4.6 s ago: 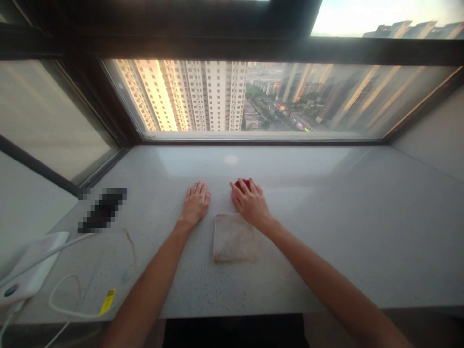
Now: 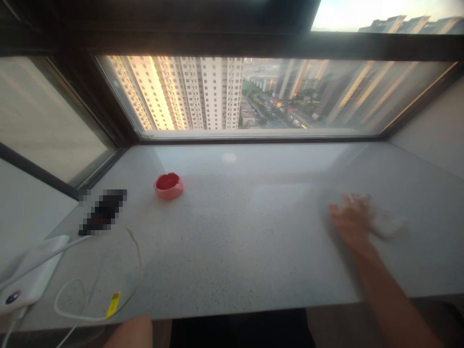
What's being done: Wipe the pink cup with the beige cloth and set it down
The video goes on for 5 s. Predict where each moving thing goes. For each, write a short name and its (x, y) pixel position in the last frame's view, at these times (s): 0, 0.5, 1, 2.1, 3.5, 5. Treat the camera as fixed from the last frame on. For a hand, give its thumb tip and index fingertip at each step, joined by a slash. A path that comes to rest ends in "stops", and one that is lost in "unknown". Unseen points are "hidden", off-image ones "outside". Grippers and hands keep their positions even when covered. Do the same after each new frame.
beige cloth: (366, 217) (208, 217) (143, 241) (143, 241) (140, 246) (250, 244)
right hand: (330, 202)/(337, 195) (196, 251)/(197, 223) (224, 200)/(224, 186) (264, 189)/(263, 180) stops

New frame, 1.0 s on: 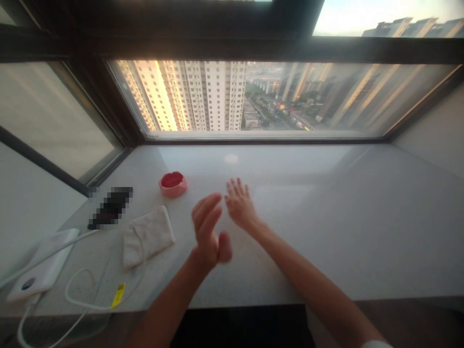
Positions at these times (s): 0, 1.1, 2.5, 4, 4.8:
beige cloth: (148, 236) (148, 236) (144, 242) (251, 243) (251, 242)
left hand: (231, 205)/(233, 189) (216, 189)/(213, 181) (184, 211)/(175, 197) (210, 191)/(202, 182) (210, 191)/(203, 182)
right hand: (226, 199)/(226, 185) (265, 189)/(264, 181) (265, 189)/(264, 181) (265, 189)/(265, 180) (239, 252)/(239, 219)

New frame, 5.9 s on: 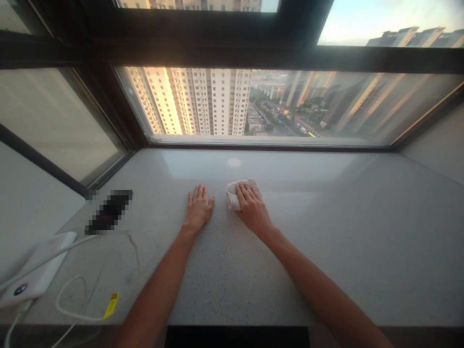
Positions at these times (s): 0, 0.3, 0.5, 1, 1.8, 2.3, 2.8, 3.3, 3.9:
pink faceted cup: (242, 200) (242, 200) (242, 197) (240, 206) (242, 215) stops
beige cloth: (241, 193) (239, 194) (236, 200) (253, 201) (254, 204) (254, 213) (256, 209) stops
left hand: (211, 197)/(205, 188) (213, 198)/(209, 188) (224, 198)/(223, 188) (249, 219)/(239, 193) (246, 226)/(241, 200) (235, 212)/(240, 196) (241, 217)/(240, 195) (237, 213)/(240, 195) (239, 220)/(241, 197)
right hand: (238, 206)/(236, 187) (240, 204)/(236, 197) (239, 203)/(236, 204) (251, 194)/(242, 199) (253, 199)/(245, 211) (250, 206)/(244, 221) (253, 203)/(247, 216) (251, 202)/(245, 216) (254, 200)/(246, 215)

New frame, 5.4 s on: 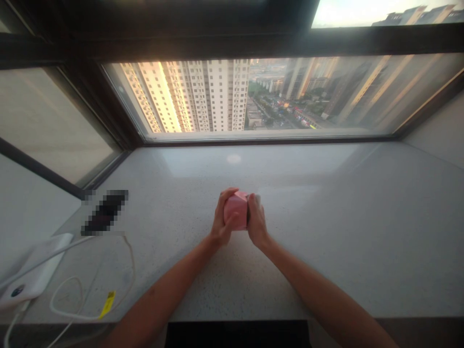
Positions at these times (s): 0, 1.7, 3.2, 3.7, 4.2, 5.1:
beige cloth: (257, 201) hidden hidden hidden hidden (250, 209)
left hand: (237, 215)/(236, 194) (246, 245)/(253, 225) (235, 234)/(243, 209) (246, 236)/(232, 196) (236, 232)/(239, 204) (239, 232)/(231, 201)
right hand: (250, 196)/(245, 212) (244, 191)/(232, 204) unknown

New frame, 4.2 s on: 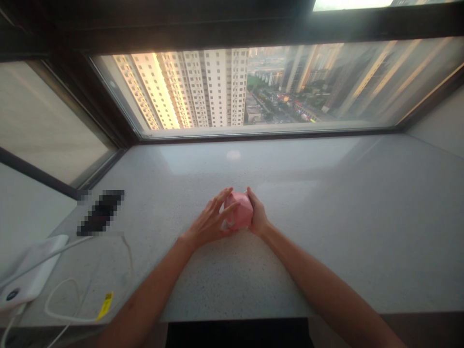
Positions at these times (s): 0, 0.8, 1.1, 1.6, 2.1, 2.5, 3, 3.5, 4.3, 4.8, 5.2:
pink faceted cup: (239, 211) (232, 216) (237, 211) (237, 214) (229, 221) (238, 212) (230, 218) (238, 211) (235, 212) (236, 216) (230, 219)
beige cloth: hidden (249, 206) hidden hidden hidden hidden (247, 212) (250, 207) (254, 199) (250, 210) (246, 220)
left hand: (236, 229)/(238, 201) (238, 230)/(230, 198) (239, 241)/(229, 193) (235, 230)/(234, 198) (229, 236)/(234, 201) (235, 232)/(238, 205) (234, 233)/(232, 199) (238, 238)/(236, 201) (233, 237)/(227, 190) (243, 239)/(234, 201) (233, 233)/(234, 193)
right hand: (247, 187)/(234, 200) (244, 198)/(234, 214) (248, 190)/(236, 204) (248, 191)/(238, 206) unknown

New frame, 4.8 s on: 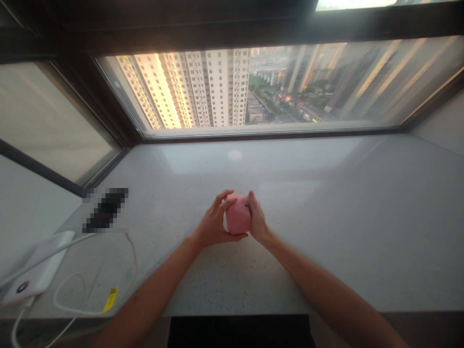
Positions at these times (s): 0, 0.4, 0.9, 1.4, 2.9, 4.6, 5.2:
beige cloth: (252, 209) (248, 218) (247, 214) (245, 209) (238, 221) hidden (252, 208)
left hand: (245, 237)/(236, 199) (236, 231)/(236, 192) (244, 236)/(241, 207) (233, 223)/(230, 195) (226, 209)/(237, 196) (235, 229)/(237, 204) (238, 234)/(236, 198)
right hand: (249, 192)/(238, 208) (234, 221)/(245, 232) (243, 189)/(232, 207) (233, 211)/(232, 220) (219, 230)/(232, 233) (247, 192)/(233, 206) (252, 192)/(238, 207)

